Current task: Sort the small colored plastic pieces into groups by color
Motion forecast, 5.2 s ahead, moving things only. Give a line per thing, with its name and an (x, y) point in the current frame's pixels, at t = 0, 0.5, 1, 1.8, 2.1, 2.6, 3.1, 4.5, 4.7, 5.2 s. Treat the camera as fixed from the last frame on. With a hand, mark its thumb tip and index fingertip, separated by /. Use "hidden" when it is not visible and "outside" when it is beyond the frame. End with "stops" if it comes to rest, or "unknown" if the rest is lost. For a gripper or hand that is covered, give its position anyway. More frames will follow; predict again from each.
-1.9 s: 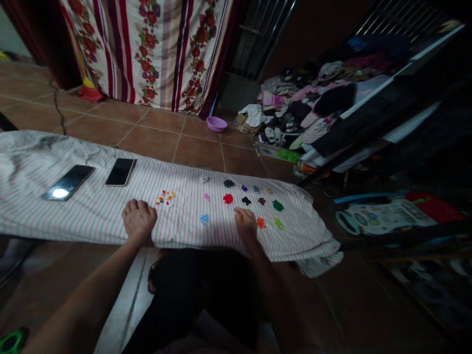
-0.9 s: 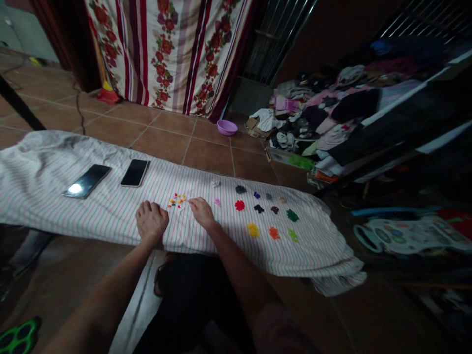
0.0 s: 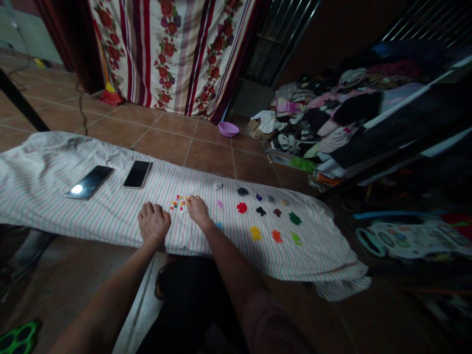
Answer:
small yellow plastic piece: (187, 201) (192, 204) (215, 212) (257, 228) (263, 232) (262, 232) (262, 232) hidden hidden hidden
right hand: (189, 203)/(186, 202) (194, 207)/(191, 205) (217, 217)/(212, 213) (261, 232)/(256, 228) (266, 237)/(261, 232) (264, 237)/(261, 236) (265, 237)/(259, 233) (252, 231)/(245, 227) (242, 230)/(235, 227) (210, 222)/(203, 221)

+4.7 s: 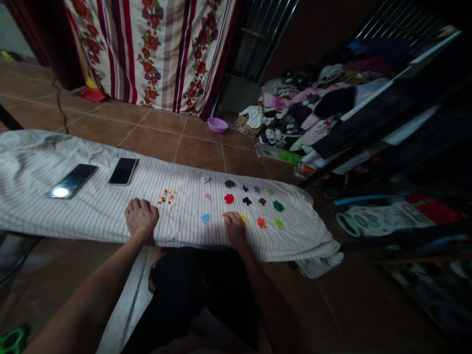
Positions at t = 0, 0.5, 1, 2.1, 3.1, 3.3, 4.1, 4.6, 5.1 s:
small yellow plastic piece: hidden hidden hidden (172, 197) (180, 198) (185, 200) (214, 209) (236, 213) (243, 216)
right hand: (229, 219)/(222, 216) (198, 213)/(192, 213) (177, 201)/(171, 197) (175, 198)/(171, 198) (181, 199)/(179, 201) (186, 202)/(184, 203) (216, 213)/(212, 211) (240, 218)/(234, 214) (247, 220)/(240, 217)

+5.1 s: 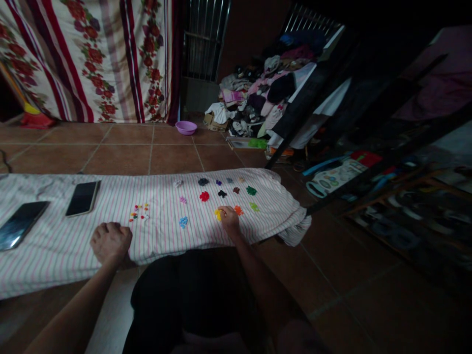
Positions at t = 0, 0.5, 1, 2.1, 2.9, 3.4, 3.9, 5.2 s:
right hand: (223, 212)/(217, 211) (223, 213)/(218, 211) (213, 213)/(211, 212) (209, 217)/(206, 218) (214, 221)/(216, 211) (212, 221)/(214, 210) (210, 221)/(211, 211) (156, 221)/(150, 220)

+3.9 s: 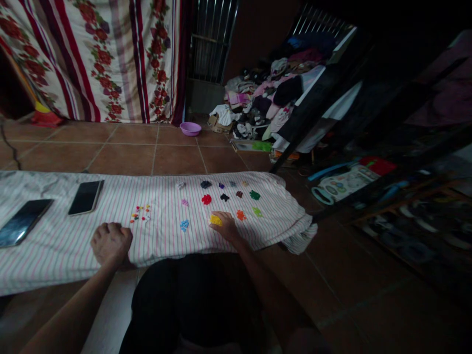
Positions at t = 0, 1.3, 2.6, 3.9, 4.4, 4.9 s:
small white plastic piece: hidden (150, 219) (149, 217) hidden (184, 185) (184, 186)
right hand: (211, 225)/(212, 215) (157, 222)/(151, 221) (154, 219)/(149, 219) unknown

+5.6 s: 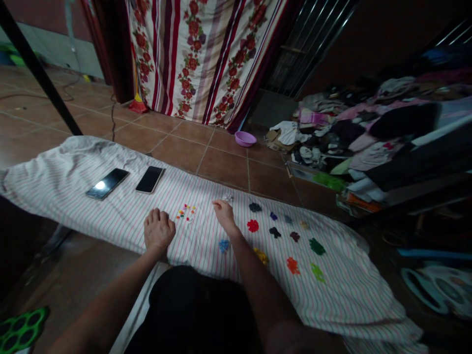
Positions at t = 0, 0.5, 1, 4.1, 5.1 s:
small white plastic piece: hidden hidden (192, 218) (232, 202) (230, 200)
left hand: (169, 221)/(166, 217) (169, 220)/(166, 218) (168, 220)/(166, 217) (228, 258)/(236, 249) (167, 216)/(166, 211)
right hand: (217, 206)/(211, 204) (197, 217)/(191, 215) (193, 222)/(190, 219) (235, 205)/(232, 200) (232, 202)/(230, 201)

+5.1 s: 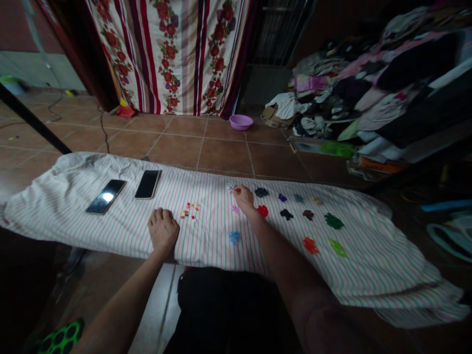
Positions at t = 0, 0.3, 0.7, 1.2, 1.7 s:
right hand: (236, 192)/(233, 191) (227, 194)/(222, 193) (203, 206)/(199, 206) (198, 210)/(196, 210) (203, 213)/(200, 210)

